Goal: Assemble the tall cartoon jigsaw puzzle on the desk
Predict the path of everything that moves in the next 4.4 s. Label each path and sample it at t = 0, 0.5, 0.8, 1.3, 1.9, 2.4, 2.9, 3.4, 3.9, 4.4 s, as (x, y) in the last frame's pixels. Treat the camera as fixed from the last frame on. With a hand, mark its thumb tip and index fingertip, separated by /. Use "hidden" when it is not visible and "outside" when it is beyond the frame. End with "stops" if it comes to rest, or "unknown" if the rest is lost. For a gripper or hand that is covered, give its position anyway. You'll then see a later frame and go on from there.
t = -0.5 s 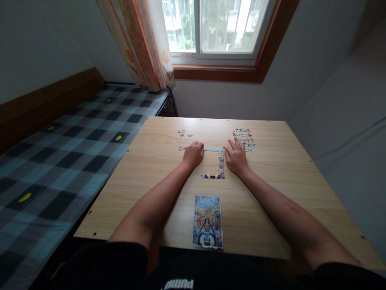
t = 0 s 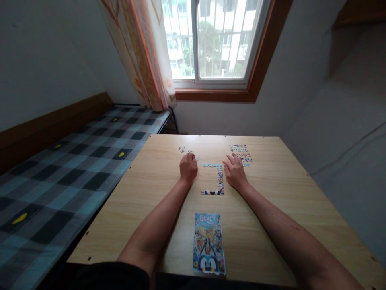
left hand: (192, 157)/(195, 159) (162, 157)/(166, 156) (163, 157)/(167, 156) (161, 156)/(166, 157) (173, 155)/(175, 157) (173, 155)/(174, 156) (167, 158)/(168, 155) (171, 150)/(174, 150) (178, 147)/(179, 145) (182, 149)/(182, 147)
right hand: (225, 165)/(222, 162) (227, 166)/(222, 166) (226, 168)/(221, 167) (224, 170)/(219, 171) stops

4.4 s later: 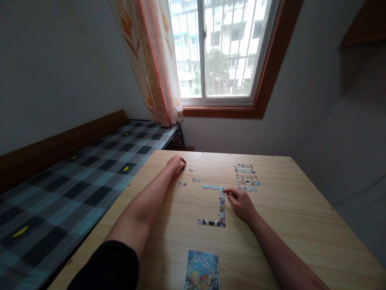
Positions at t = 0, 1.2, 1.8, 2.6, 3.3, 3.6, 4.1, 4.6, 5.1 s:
light blue corner puzzle piece: (184, 164) (201, 183) (203, 185) stops
left hand: (185, 167)/(186, 164) (201, 182)/(202, 180) (203, 184)/(205, 181) (203, 185)/(205, 183) (199, 187)/(206, 186) stops
right hand: (228, 195)/(222, 194) (229, 194)/(224, 193) (220, 191)/(218, 191) (208, 186)/(208, 188) (211, 189)/(209, 191) stops

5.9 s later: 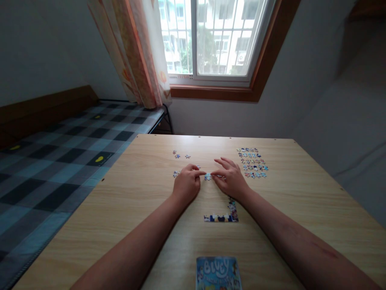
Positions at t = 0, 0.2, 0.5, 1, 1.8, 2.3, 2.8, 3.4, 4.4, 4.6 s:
left hand: (197, 175)/(206, 174) (198, 176)/(206, 176) (198, 177)/(206, 177) (197, 176)/(205, 177) (199, 185)/(202, 191) (198, 181)/(203, 185) (193, 177)/(201, 175) (193, 174)/(200, 175) (152, 159)/(154, 154) (151, 159)/(153, 154)
right hand: (213, 175)/(211, 175) (213, 175)/(211, 175) (213, 176)/(210, 176) (215, 174)/(212, 174) (218, 170)/(215, 172) (219, 170)/(216, 171) (224, 166)/(220, 167) (245, 168)/(237, 172) (243, 174)/(236, 173) (243, 173)/(235, 173)

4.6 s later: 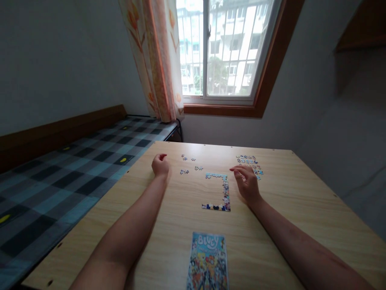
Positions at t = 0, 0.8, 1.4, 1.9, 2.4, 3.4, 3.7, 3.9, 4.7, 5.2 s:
small blue edge puzzle piece: (201, 168) (201, 168) (201, 168) (200, 169) (199, 170) (205, 173) (206, 176) (207, 177) stops
left hand: (165, 159)/(166, 155) (174, 162)/(176, 161) (173, 161)/(176, 161) (202, 173)/(204, 166) (199, 175)/(199, 175) (204, 173)/(206, 173) (204, 177)/(206, 175) (204, 178)/(208, 176) (205, 179)/(208, 176) (209, 180)/(211, 177)
right hand: (235, 170)/(230, 171) (233, 175)/(229, 180) (229, 176)/(226, 183) (228, 176)/(227, 184) (228, 176)/(227, 185) (227, 177)/(228, 186) (227, 178)/(229, 187) (227, 177)/(230, 188) stops

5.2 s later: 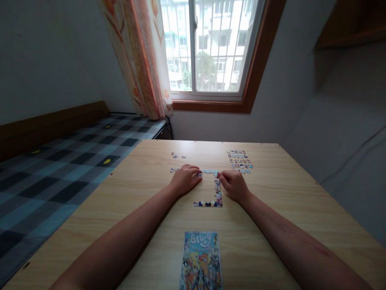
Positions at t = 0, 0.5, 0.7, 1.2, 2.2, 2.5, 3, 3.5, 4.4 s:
left hand: (201, 178)/(202, 175) (199, 178)/(200, 175) (200, 177)/(201, 178) (199, 176)/(200, 174) (191, 164)/(185, 176) (192, 167)/(185, 179) (161, 154)/(167, 161) (174, 160)/(175, 163) (185, 171)/(185, 170)
right hand: (218, 174)/(223, 185) (218, 174)/(219, 182) (218, 174)/(219, 183) (218, 174)/(219, 181) (222, 176)/(229, 187) (225, 174)/(233, 183) (225, 172)/(229, 183) stops

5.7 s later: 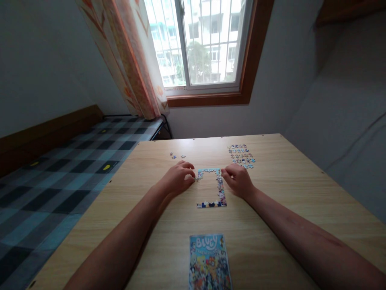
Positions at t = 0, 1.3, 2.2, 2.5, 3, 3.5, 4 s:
left hand: (193, 179)/(194, 180) (199, 181)/(200, 183) (198, 180)/(193, 181) (198, 181)/(192, 182) (186, 166)/(180, 174) (165, 162)/(162, 166) (158, 155)/(163, 164)

